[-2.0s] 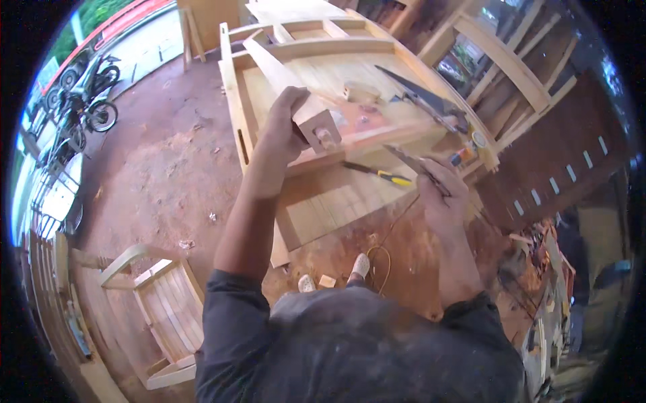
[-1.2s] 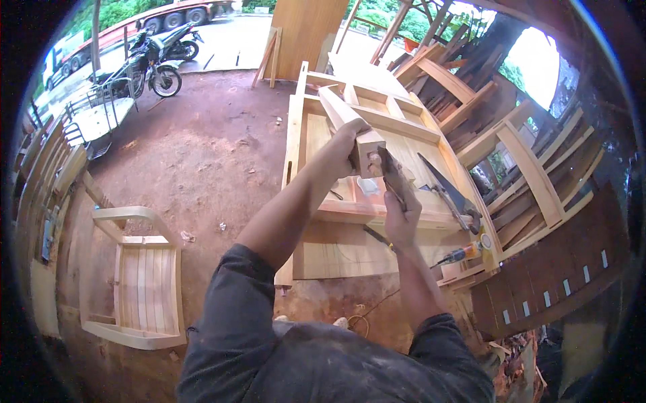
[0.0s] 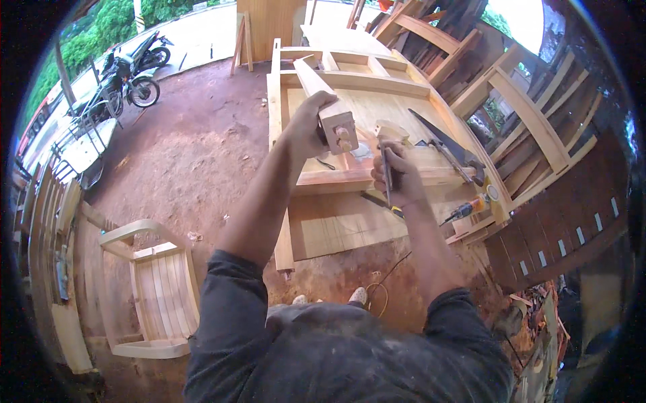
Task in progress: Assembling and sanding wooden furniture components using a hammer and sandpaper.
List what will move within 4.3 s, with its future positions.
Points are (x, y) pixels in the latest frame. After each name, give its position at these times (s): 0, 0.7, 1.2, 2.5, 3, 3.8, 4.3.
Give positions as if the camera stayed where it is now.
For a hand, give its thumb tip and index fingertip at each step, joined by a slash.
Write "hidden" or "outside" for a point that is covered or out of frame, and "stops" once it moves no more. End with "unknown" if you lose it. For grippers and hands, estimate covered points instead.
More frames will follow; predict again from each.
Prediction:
long curved wooden leg with dowels: (315, 87) (320, 90) (314, 89) (323, 90) (332, 88) (348, 89) (365, 96)
wide metal putty scraper: (387, 171) (368, 175) (400, 123) (391, 171) (390, 160) (406, 167) (418, 164)
left hand: (334, 93)/(343, 101) (336, 99)/(347, 108) (330, 96)/(339, 104) (352, 94)/(358, 101) (365, 88)/(372, 93) (389, 98)/(399, 106) (400, 109)/(418, 117)
right hand: (389, 146)/(382, 144) (367, 139)/(362, 146) (416, 132)/(413, 118) (410, 183)/(397, 167) (399, 178)/(394, 155) (411, 174)/(414, 158) (418, 167)/(424, 154)

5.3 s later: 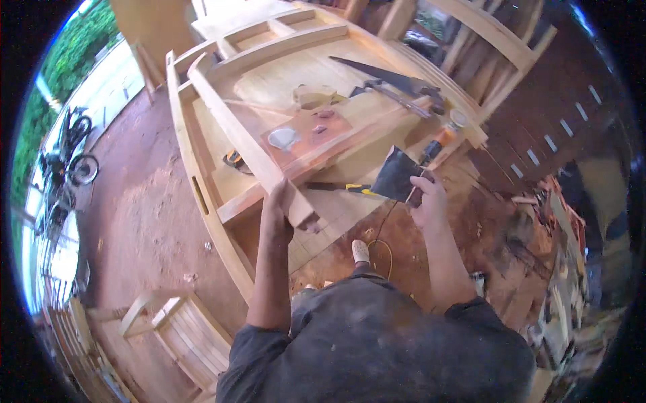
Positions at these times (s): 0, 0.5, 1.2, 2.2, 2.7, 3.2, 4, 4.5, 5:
long curved wooden leg with dowels: (242, 136) (234, 148) stops
wide metal putty scraper: (398, 176) (374, 124) (355, 97) (363, 122) stops
curved wooden block with two holes: (316, 96) (316, 96) (316, 96) (316, 96) (316, 96) (309, 95) (367, 101) (411, 198) (396, 301)
left hand: (281, 179)/(288, 175) (264, 217)/(257, 224) (281, 145)/(277, 151) (343, 235)/(335, 233) (346, 250)/(340, 254) (334, 351)/(337, 345) (162, 319)/(162, 316) (237, 217)/(233, 208) (204, 274)/(203, 269)
right hand: (412, 174)/(413, 165) (375, 113)/(372, 111) (345, 94)/(339, 101) (352, 102)/(354, 105) (325, 91)/(327, 78) (314, 94)/(314, 92) (389, 100)/(365, 94) (445, 196)/(423, 178) (418, 300)/(407, 283)

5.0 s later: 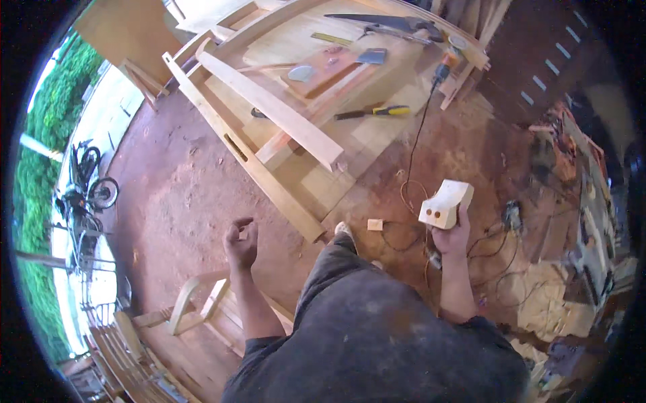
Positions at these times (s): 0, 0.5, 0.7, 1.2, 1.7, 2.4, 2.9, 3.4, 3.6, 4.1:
long curved wooden leg with dowels: (268, 105) (268, 105) (268, 105) (266, 101) (265, 107) (308, 147) (308, 145) stops
curved wooden block with two holes: (446, 204) (439, 245) (415, 236) (408, 220) (370, 196) (364, 191) (373, 193) (374, 192) (373, 189) (368, 189)
left hand: (251, 221)/(249, 217) (264, 175)/(264, 169) (273, 157)/(273, 153) (324, 159)/(328, 138) (309, 165)/(325, 149) (377, 167)/(362, 173) (383, 162)/(369, 173) (375, 174)/(357, 180) (377, 169)/(363, 177) (374, 167)/(358, 173)
right hand: (466, 202)/(451, 188) (461, 249)/(453, 230) (443, 249)/(437, 226) (434, 234)/(431, 211) (387, 202)/(383, 196) (388, 196)/(386, 192) (388, 196)/(381, 191) (388, 194)/(384, 191) (388, 191)/(385, 189) (383, 195)/(380, 188)

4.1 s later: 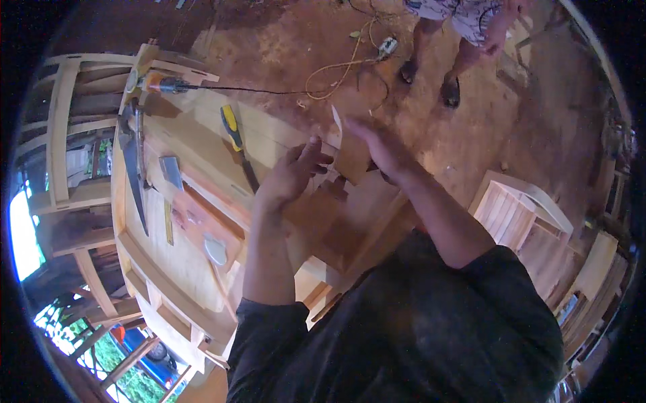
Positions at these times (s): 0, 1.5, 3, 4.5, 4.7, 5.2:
long curved wooden leg with dowels: (301, 224) (310, 238) stops
curved wooden block with two holes: (350, 138) (360, 122) (354, 119) (361, 103) (350, 111) (361, 126)
claw hammer with wooden handle: (140, 149) (140, 149) (140, 149) hidden outside (439, 79)
left hand: (315, 135)/(326, 154) (362, 140)/(357, 154) (379, 148)/(370, 163) (339, 113)/(353, 115) (349, 138)/(358, 131) (367, 171)/(365, 163)
right hand: (354, 115)/(341, 121) (364, 106)/(356, 104) (269, 53)/(267, 27) (150, 94)/(150, 85) (284, 10)/(282, 8) (433, 68)/(421, 45)

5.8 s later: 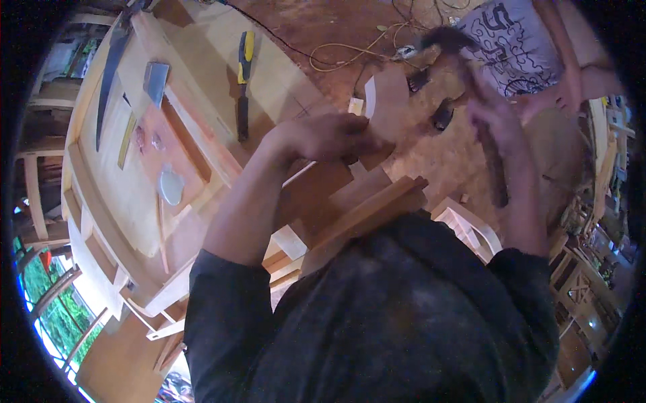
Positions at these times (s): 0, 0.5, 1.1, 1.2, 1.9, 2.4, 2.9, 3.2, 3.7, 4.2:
curved wooden block with two holes: (386, 111) (385, 111) (368, 105) (375, 100) (376, 117) (366, 108) (380, 113) (381, 112) (388, 111) (393, 114)
claw hammer with wooden handle: (479, 109) (472, 113) (463, 157) (464, 164) (458, 209) (451, 218) (444, 232) (440, 232) (474, 221) (475, 173)
left hand: (377, 147)/(362, 142) (378, 151)/(375, 146) (381, 111)/(370, 101) (383, 115)/(378, 104) (394, 112)/(385, 115) (392, 109)/(375, 100) (400, 128)/(390, 109) (398, 132)/(390, 111) (403, 138)/(387, 121) (402, 141)/(386, 128)
right hand: (473, 94)/(474, 66) (468, 105)/(466, 72) (442, 138)/(447, 103) (446, 146)/(453, 115) (451, 199)/(459, 176) (446, 208)/(450, 186) (440, 207)/(437, 201) (441, 200)/(435, 200) (471, 194)/(462, 198) (480, 140)/(476, 129)

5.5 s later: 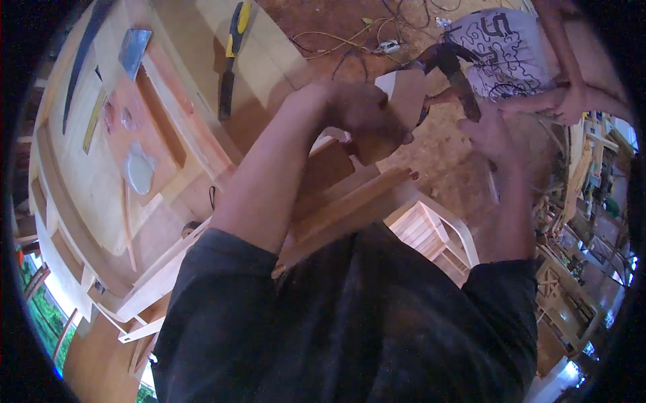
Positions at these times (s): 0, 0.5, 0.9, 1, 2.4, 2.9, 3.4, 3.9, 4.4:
curved wooden block with two holes: (394, 111) (392, 111) (392, 112) (388, 112) (377, 120) (377, 104) (377, 104) (381, 110) (381, 114)
claw hammer with wooden handle: (472, 111) (486, 108) (470, 110) (466, 113) (458, 203) (470, 176) (484, 150) (483, 146) (461, 121)
left hand: (404, 138)/(374, 127) (397, 135)/(373, 132) (398, 141)/(368, 125) (397, 139)/(363, 124) (402, 104)/(393, 88) (384, 110)/(375, 100) (368, 137)/(383, 132) (367, 144)/(385, 140) (370, 147)/(378, 146)
right hand: (470, 107)/(474, 93) (472, 105)/(475, 93) (459, 118)/(457, 100) (457, 119)/(456, 99) (469, 168)/(460, 173) (462, 159)/(465, 152) (466, 113)/(474, 93) (476, 117)/(474, 118) (463, 131)/(469, 132)

